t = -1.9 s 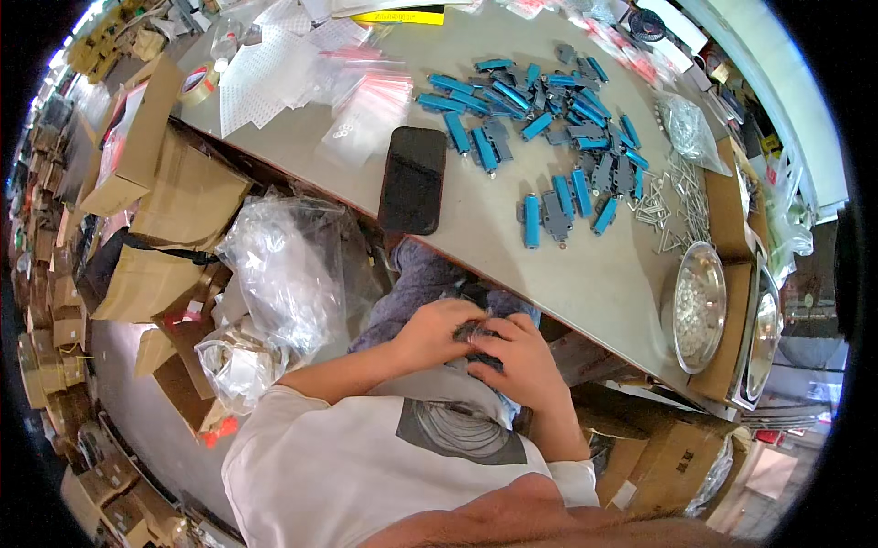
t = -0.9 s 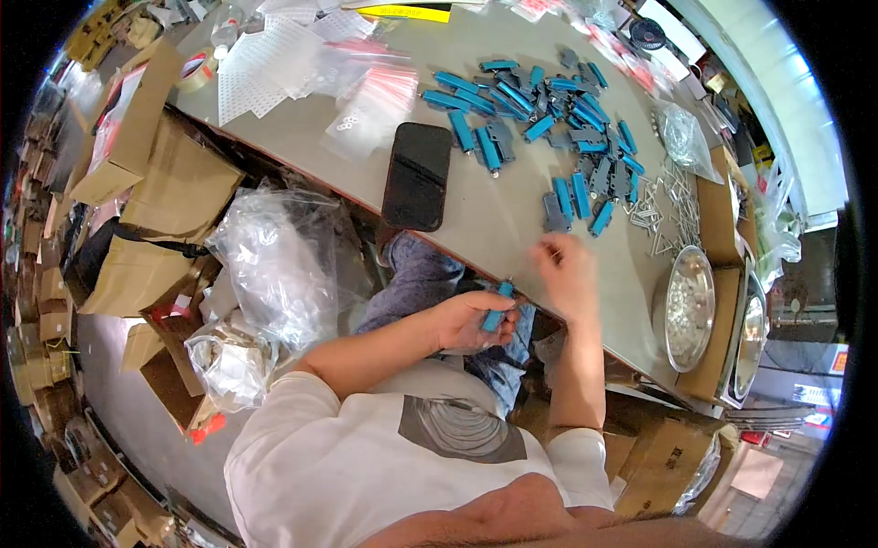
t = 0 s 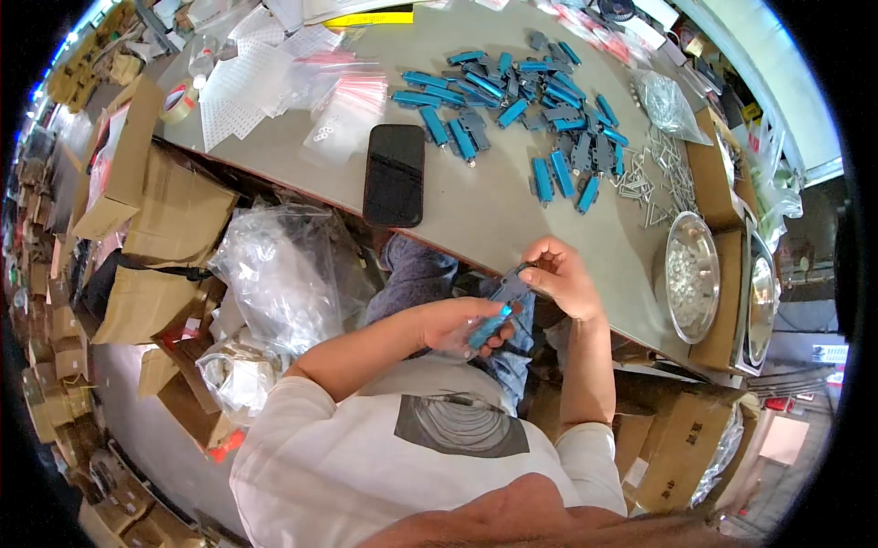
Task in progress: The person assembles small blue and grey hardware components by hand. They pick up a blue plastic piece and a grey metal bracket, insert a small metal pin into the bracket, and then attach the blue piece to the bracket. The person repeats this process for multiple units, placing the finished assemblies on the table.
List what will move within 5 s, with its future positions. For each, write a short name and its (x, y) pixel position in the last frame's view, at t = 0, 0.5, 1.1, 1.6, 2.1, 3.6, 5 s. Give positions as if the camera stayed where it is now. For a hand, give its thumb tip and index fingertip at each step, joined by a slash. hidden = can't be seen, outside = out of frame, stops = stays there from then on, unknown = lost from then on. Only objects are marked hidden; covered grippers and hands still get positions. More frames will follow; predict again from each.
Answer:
small clear zip bag: (476, 333) (468, 343) (477, 340) (471, 342) (473, 332) (469, 347) (470, 356)
blue and grey latch: (488, 327) (473, 341) (478, 341) (462, 355) (472, 348) (462, 363) hidden
blue and grey latch: (513, 286) (507, 295) (496, 302) (473, 333) (465, 338) (450, 350) hidden
blue and grey latch: (542, 179) (542, 179) (542, 179) (542, 179) (542, 179) (516, 301) (470, 360)
left hand: (499, 307)/(522, 312) (505, 335)/(514, 307) (501, 318)/(511, 324) (485, 284)/(505, 322) (483, 313)/(508, 320) (471, 286)/(510, 348) (462, 286)/(515, 331)
right hand: (521, 276)/(525, 260) (521, 277)/(527, 271) (504, 296)/(509, 288) (495, 316)/(497, 308) (495, 292)/(494, 285) (541, 305)/(539, 295) (497, 356)/(498, 323)

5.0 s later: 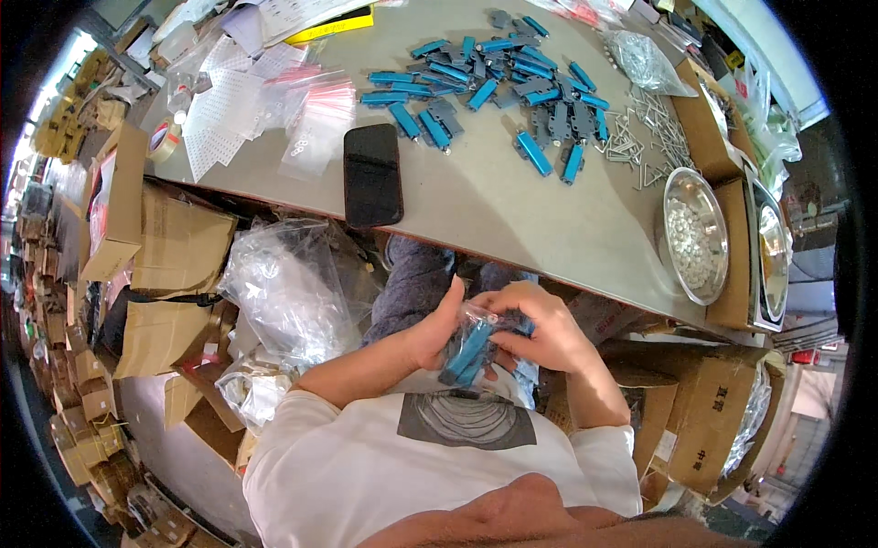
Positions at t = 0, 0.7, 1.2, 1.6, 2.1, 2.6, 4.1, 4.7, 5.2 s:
small clear zip bag: (471, 344) (487, 315) (487, 319) (494, 317) (488, 316) (484, 313) (498, 311) (497, 323) (498, 319)
blue and grey latch: (471, 348) (481, 315) (479, 316) (487, 316) (479, 310) (472, 316) hidden hidden hidden
small metal hex key: hidden hidden hidden hidden (618, 153) (601, 226) (501, 307) hidden hidden
small metal hex key: hidden hidden hidden hidden (628, 150) (602, 199) stops
left hand: (453, 275)/(516, 314) (497, 340)/(507, 310) (497, 343)/(508, 320) (499, 343)/(514, 310) (491, 331)/(504, 299) (479, 320)/(503, 282) (495, 328)/(504, 301) (494, 314)/(493, 307) (491, 313)/(490, 309)
right hand: (497, 341)/(493, 307) (513, 316)/(515, 300) (507, 308)/(514, 309) (524, 314)/(535, 304) (611, 179)/(613, 154) (569, 256)/(585, 228) (515, 325)/(522, 316) (506, 322)/(511, 309) (503, 322)/(507, 311)

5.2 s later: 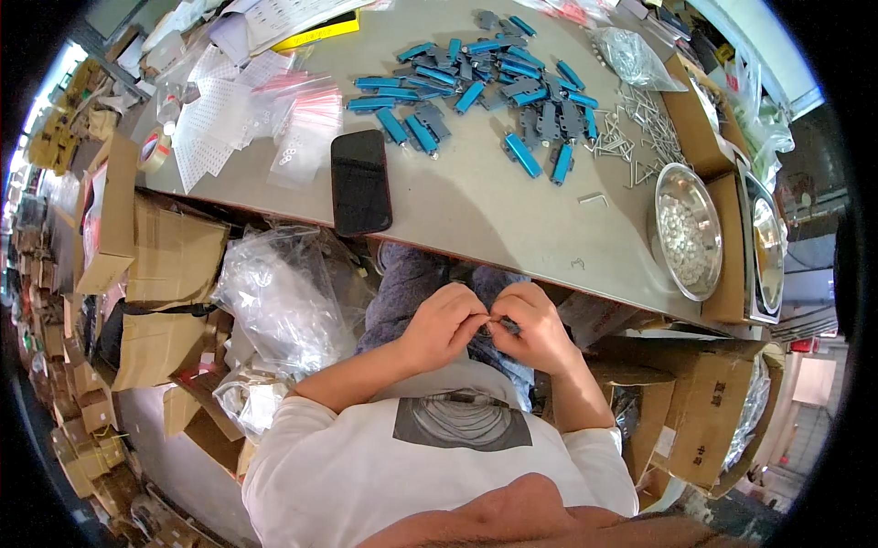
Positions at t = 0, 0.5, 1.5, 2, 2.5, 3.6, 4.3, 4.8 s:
small clear zip bag: (490, 323) (543, 319) hidden hidden hidden hidden hidden hidden
small clear zip bag: hidden hidden (287, 200) (399, 332) (452, 315) (466, 324) (487, 319) (490, 318)
blue and grey latch: (523, 153) (523, 153) (523, 153) (523, 153) (523, 153) (502, 227) (493, 305) (492, 311)
blue and grey latch: (562, 162) (562, 162) (562, 162) (562, 162) (562, 162) (562, 162) (569, 160) (544, 232)
left hand: (483, 317)/(481, 313) (450, 264)/(444, 257) (317, 228)/(317, 212) (408, 314)/(403, 311) (459, 315)/(452, 310) (497, 301)/(505, 285) (507, 283)/(519, 280) (499, 266)/(520, 281)
right hand: (495, 326)/(499, 315) (559, 333)/(570, 329) (572, 317)/(579, 299) (503, 325)/(504, 306) (465, 336)/(458, 315) (498, 221)/(497, 187) (563, 160)/(577, 143) (540, 234)/(540, 195)

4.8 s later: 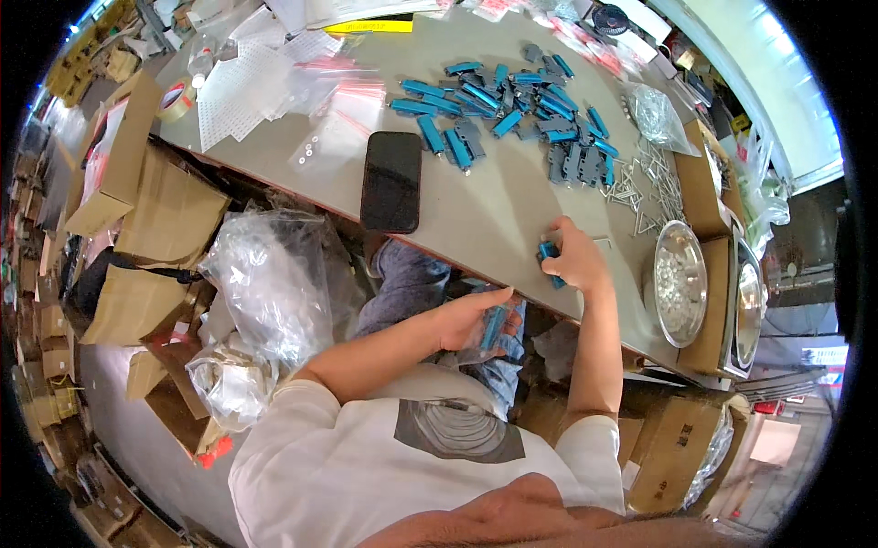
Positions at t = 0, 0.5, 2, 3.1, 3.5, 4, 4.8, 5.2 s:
small clear zip bag: (488, 336) (487, 338) (464, 369) (466, 373) (460, 387) (467, 364) (488, 337) (493, 342)
blue and grey latch: (551, 263) (514, 276) (457, 375) hidden hidden hidden hidden hidden
blue and grey latch: (573, 162) (573, 162) (576, 159) (472, 368) (461, 393) (463, 370) hidden hidden
small metal hex key: (601, 238) (601, 238) (601, 238) (601, 238) (602, 238) (503, 319) hidden hidden
left hand: (507, 288)/(521, 305) (495, 280)/(524, 316) (480, 330)/(498, 333) (473, 317)/(504, 351) (481, 371)/(503, 355) (472, 322)/(501, 326) (472, 331)/(481, 320) (479, 332)/(483, 326)
right hand: (547, 265)/(552, 228) (524, 282)/(523, 264) (576, 181)/(567, 156) (493, 342)/(493, 333) (604, 244)/(603, 225) (512, 309)/(511, 294) (503, 348)/(508, 341) (492, 345)/(502, 332)

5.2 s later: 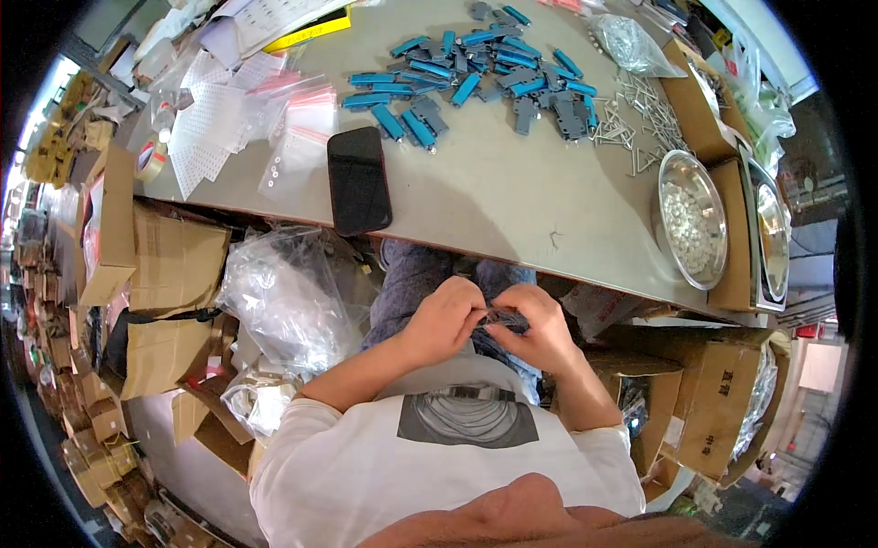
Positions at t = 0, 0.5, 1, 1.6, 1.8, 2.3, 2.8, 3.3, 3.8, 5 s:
small clear zip bag: hidden hidden (292, 173) (289, 202) (288, 202) (381, 302) (431, 301) (398, 284) (419, 287) (468, 330)
bunch of blue and grey latches: hidden hidden hidden hidden hidden hidden hidden hidden (521, 59) (553, 166)
left hand: (479, 312)/(480, 306) (465, 304)/(463, 302) (358, 206)/(350, 188) (328, 231)/(318, 215) (323, 227)/(319, 213) (398, 285)/(396, 278) (447, 304)/(444, 288) (458, 311)/(467, 276) (440, 312)/(429, 266) (493, 326)/(498, 285)
right hand: (494, 324)/(501, 309) (512, 327)/(518, 317) (656, 350)/(656, 359) (564, 311)/(572, 294) (533, 310)/(538, 289) (490, 325)/(490, 301) (454, 328)/(445, 300) (454, 360)/(446, 326) (509, 69)/(531, 51) (540, 208)/(525, 187)

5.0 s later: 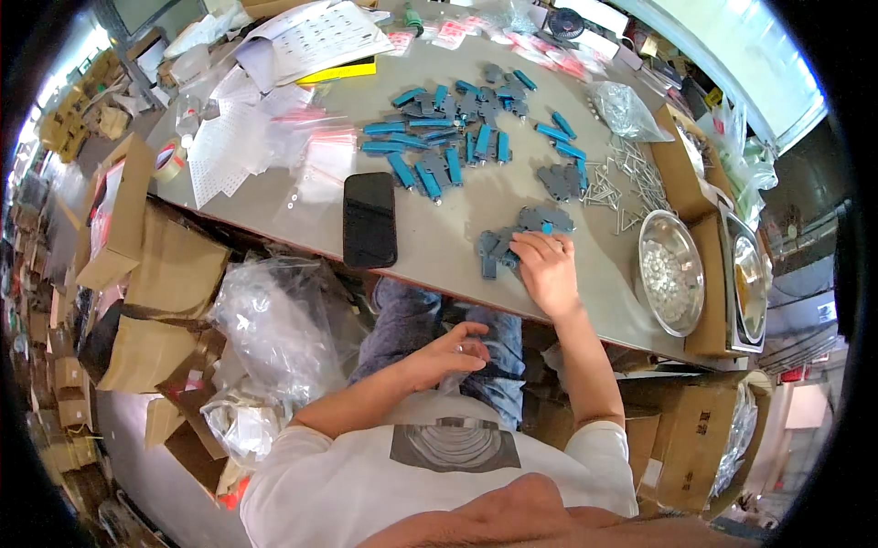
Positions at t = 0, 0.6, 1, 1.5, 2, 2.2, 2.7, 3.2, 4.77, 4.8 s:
small clear zip bag: (457, 367) (466, 366) (465, 372) (453, 379) (454, 374) (449, 377) (450, 396) (447, 386) (448, 394) (447, 394)
blue and grey latch: (512, 258) (501, 328) (468, 370) (454, 381) (453, 378) (449, 379) (448, 408) hidden hidden hidden
blue and grey latch: (502, 242) (502, 242) (502, 242) (506, 248) (504, 241) (485, 309) (459, 375) (451, 384) hidden hidden
blue and grey latch: (487, 253) (487, 253) (487, 253) (487, 253) (487, 253) (487, 253) (487, 253) (487, 253) (462, 368) (459, 373)
left hand: (480, 366)/(486, 330) (483, 338)/(502, 324) (476, 350)/(502, 345) (472, 347)/(483, 335) (463, 335)/(479, 329) (456, 330)/(481, 330) (456, 343)/(488, 366) (448, 357)/(475, 365) (443, 342)/(478, 369) (444, 343)/(476, 371)
right hand: (529, 261)/(518, 241) (509, 322)/(497, 301) (495, 340)/(481, 335) (535, 246)/(521, 226) (519, 252)/(521, 236) (506, 308)/(504, 296) (469, 368)/(468, 354) (467, 366)/(465, 357) (474, 356)/(467, 340) (472, 362)/(465, 348)

